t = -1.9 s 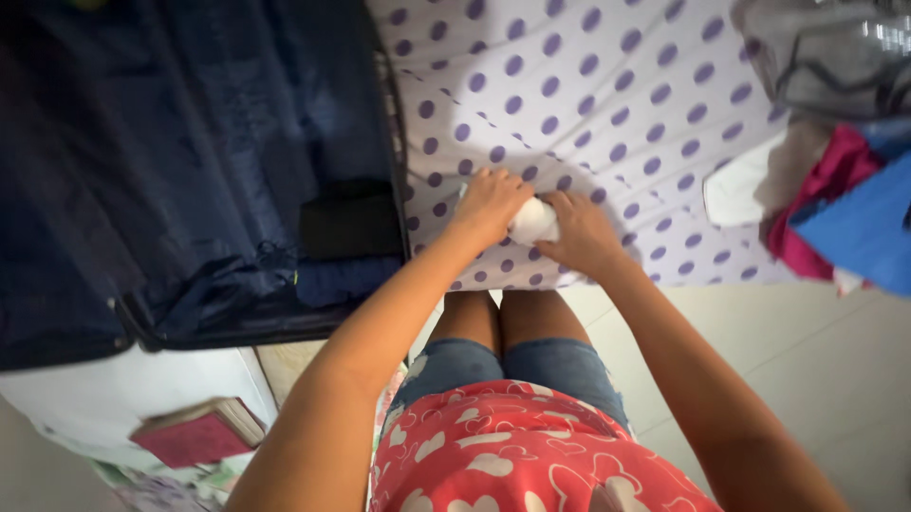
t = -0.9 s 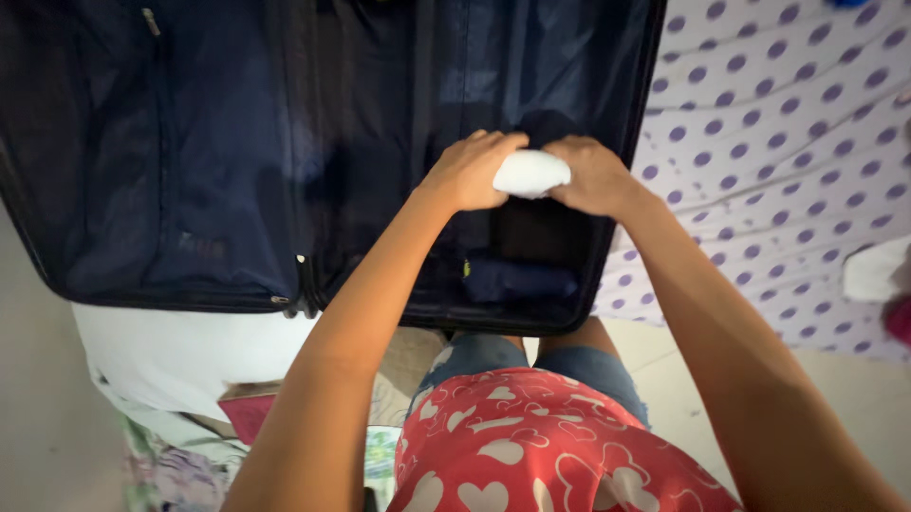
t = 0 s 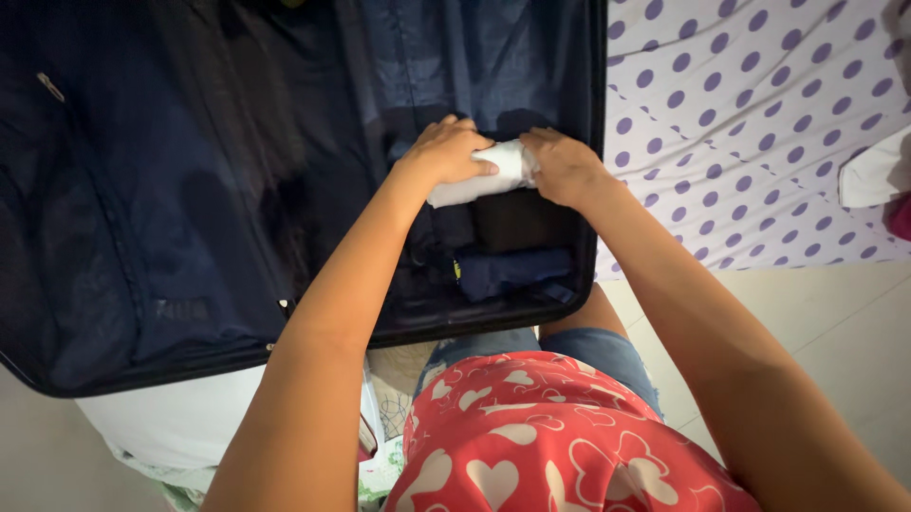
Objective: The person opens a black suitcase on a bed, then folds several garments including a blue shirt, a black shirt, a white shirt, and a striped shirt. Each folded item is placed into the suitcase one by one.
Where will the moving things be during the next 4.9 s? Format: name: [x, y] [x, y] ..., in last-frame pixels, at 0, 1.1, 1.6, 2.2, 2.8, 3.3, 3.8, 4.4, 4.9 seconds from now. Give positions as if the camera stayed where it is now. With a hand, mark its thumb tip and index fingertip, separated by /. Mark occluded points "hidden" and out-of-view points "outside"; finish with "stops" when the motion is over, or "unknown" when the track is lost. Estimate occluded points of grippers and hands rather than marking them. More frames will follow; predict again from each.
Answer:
rolled white shirt: [480, 172] [301, 234] [286, 235] [299, 233] [398, 248] stops
beige striped shirt: hidden hidden hidden hidden hidden outside outside outside [714, 146]
left hand: [495, 175]/[492, 152] [361, 249]/[313, 215] [343, 265]/[329, 227] [383, 277]/[363, 234] [509, 248]/[517, 197] [788, 284]/[880, 241] outside outside [683, 180]/[648, 145]
right hand: [535, 173]/[523, 135] [335, 228]/[340, 185] [349, 218]/[331, 166] [375, 243]/[352, 185] [517, 236]/[515, 167] [861, 269]/outside outside outside [787, 185]/[801, 153]

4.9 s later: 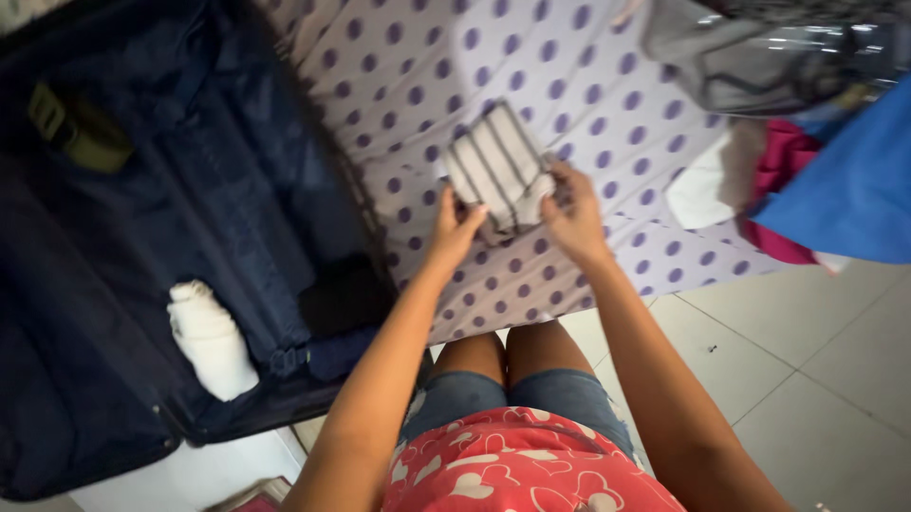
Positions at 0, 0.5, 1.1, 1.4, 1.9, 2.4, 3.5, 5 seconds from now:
beige striped shirt: [497, 171] [510, 157] [462, 119] [467, 129] [476, 135] [479, 136] [481, 158] [488, 144]
left hand: [480, 206]/[454, 180] [478, 154]/[442, 122] [489, 228]/[500, 195] [470, 223]/[483, 196] [484, 225]/[480, 220] [475, 229]/[487, 208] [478, 190]/[468, 198] [472, 159]/[455, 131]
right hand: [544, 195]/[550, 165] [569, 133]/[547, 125] [520, 204]/[528, 191] [519, 239]/[510, 199] [514, 220]/[513, 204] [518, 209]/[522, 180] [514, 205]/[513, 172] [501, 147]/[517, 109]

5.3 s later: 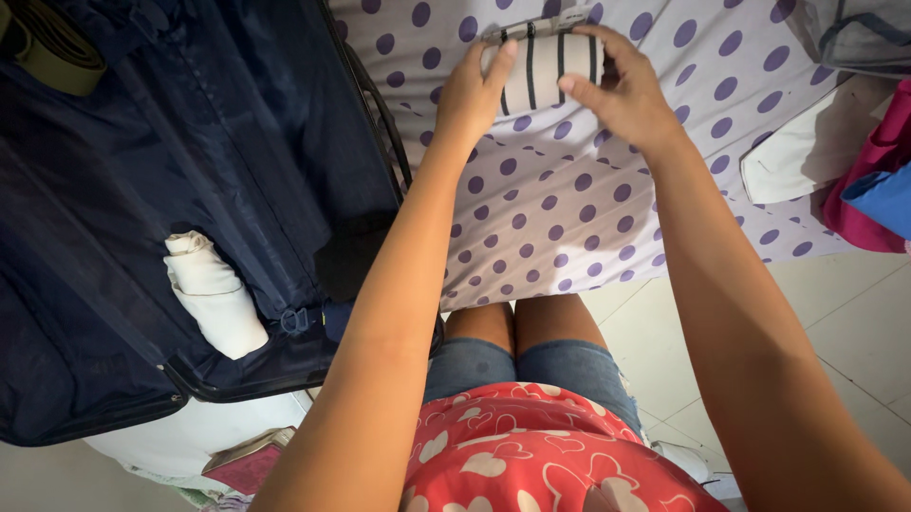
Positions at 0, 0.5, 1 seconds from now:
beige striped shirt: [542, 70] [552, 161] [541, 192]
left hand: [511, 47]/[493, 45] [520, 138]/[501, 135] [535, 231]/[511, 178]
right hand: [560, 84]/[575, 32] [575, 156]/[582, 140] [568, 177]/[578, 177]

